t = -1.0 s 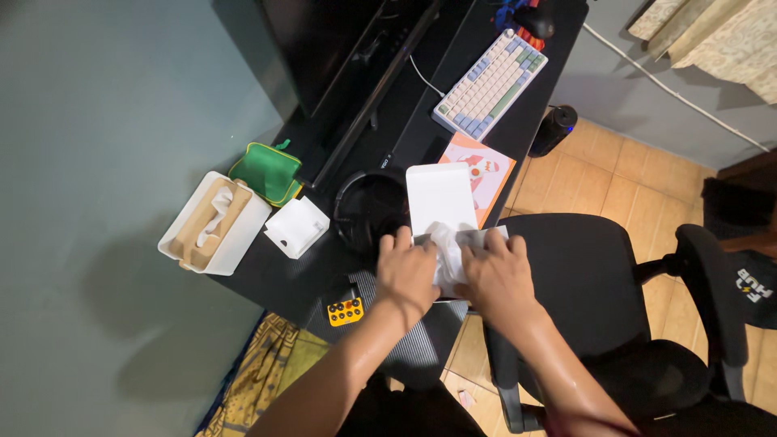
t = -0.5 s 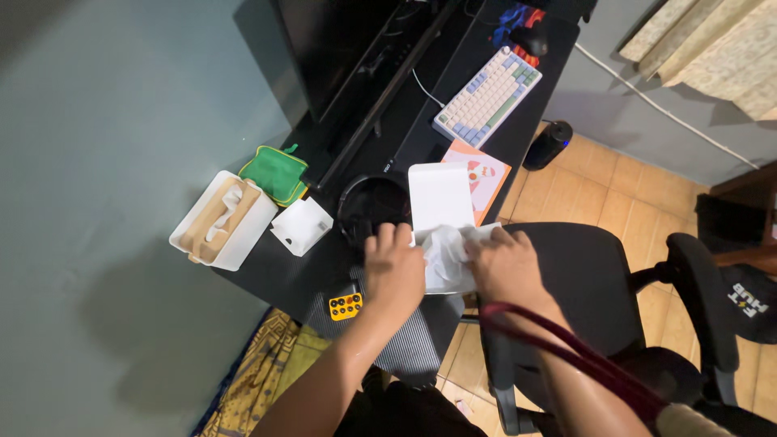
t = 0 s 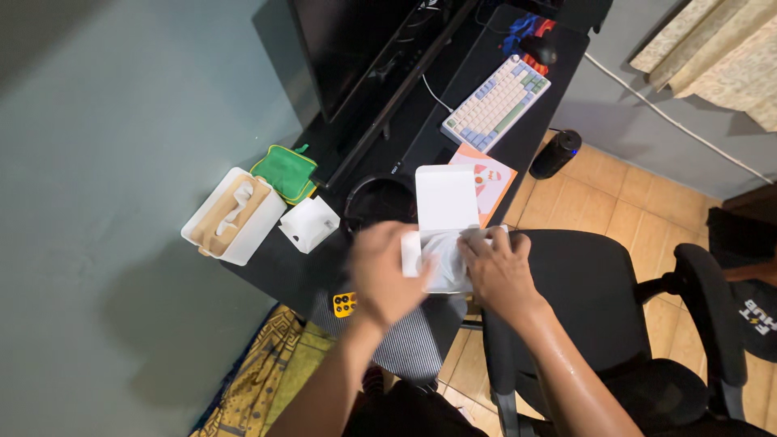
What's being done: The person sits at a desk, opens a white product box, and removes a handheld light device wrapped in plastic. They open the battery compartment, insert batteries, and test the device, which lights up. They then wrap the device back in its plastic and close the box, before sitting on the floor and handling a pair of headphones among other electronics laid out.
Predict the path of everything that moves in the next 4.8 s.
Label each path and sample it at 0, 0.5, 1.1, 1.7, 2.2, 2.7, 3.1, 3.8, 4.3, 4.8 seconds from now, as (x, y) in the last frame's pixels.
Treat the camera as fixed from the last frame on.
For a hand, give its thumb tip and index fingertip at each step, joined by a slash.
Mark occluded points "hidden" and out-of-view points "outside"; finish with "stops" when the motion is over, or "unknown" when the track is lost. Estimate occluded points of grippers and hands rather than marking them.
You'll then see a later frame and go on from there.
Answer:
black BTS box with white interior: (449, 240) (449, 240) (449, 240) (441, 243) (444, 244) (448, 243) (451, 243) (444, 245) (444, 240) (445, 257)
white cardboard insert: (308, 225) (326, 234) (459, 267) (441, 253) (447, 256) stops
plastic-wrapped light device: (446, 260) (471, 273) hidden hidden hidden hidden hidden hidden hidden hidden
left hand: (411, 255)/(403, 236) (333, 255)/(328, 252) (423, 272)/(431, 262) (407, 266)/(401, 243) (409, 272)/(412, 255) (406, 268)/(411, 259) (407, 266)/(418, 250) (430, 274)/(424, 249) (442, 281)/(426, 244) (448, 288)/(423, 244)
right hand: (474, 270)/(464, 240) (505, 302)/(512, 263) (454, 316)/(463, 235) (438, 290)/(441, 223) (450, 296)/(440, 228) (450, 297)/(443, 230) (442, 296)/(431, 238) (458, 284)/(458, 256) (490, 182)/(487, 166) (483, 247)/(475, 228)

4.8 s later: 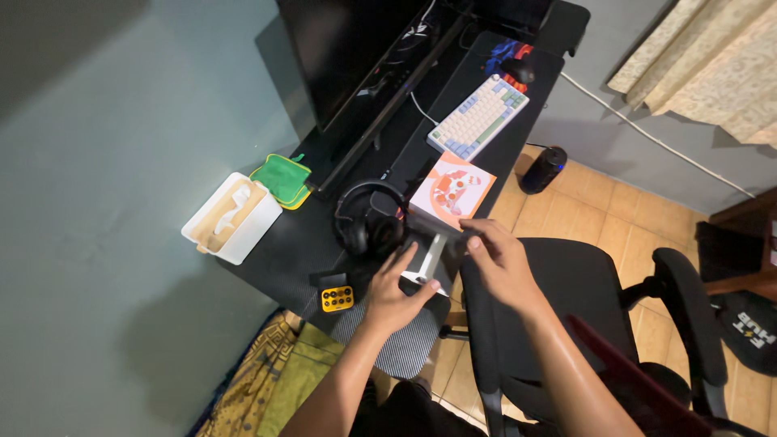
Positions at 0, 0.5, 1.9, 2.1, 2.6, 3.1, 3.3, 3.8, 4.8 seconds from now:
black BTS box with white interior: (432, 255) (429, 252) (436, 248) (433, 244) (258, 187) (229, 210) (254, 202) stops
black headphones: (369, 218) (369, 218) (369, 218) (369, 218) (369, 218) (369, 218) (369, 218) (379, 208) (203, 339)
left hand: (435, 284)/(412, 243) (429, 281)/(400, 238) (426, 276)/(419, 244) (425, 280)/(418, 248) (280, 244)/(216, 202) (262, 252)/(215, 232) (274, 268)/(245, 252) (382, 232)/(359, 205) (152, 411)/(119, 335)
right hand: (466, 242)/(459, 226) (444, 285)/(441, 266) (434, 299)/(478, 254) (412, 283)/(473, 247) (282, 241)/(312, 171) (259, 248)/(261, 196) (324, 249)/(327, 219) (397, 231)/(415, 211) (341, 287)/(286, 293)

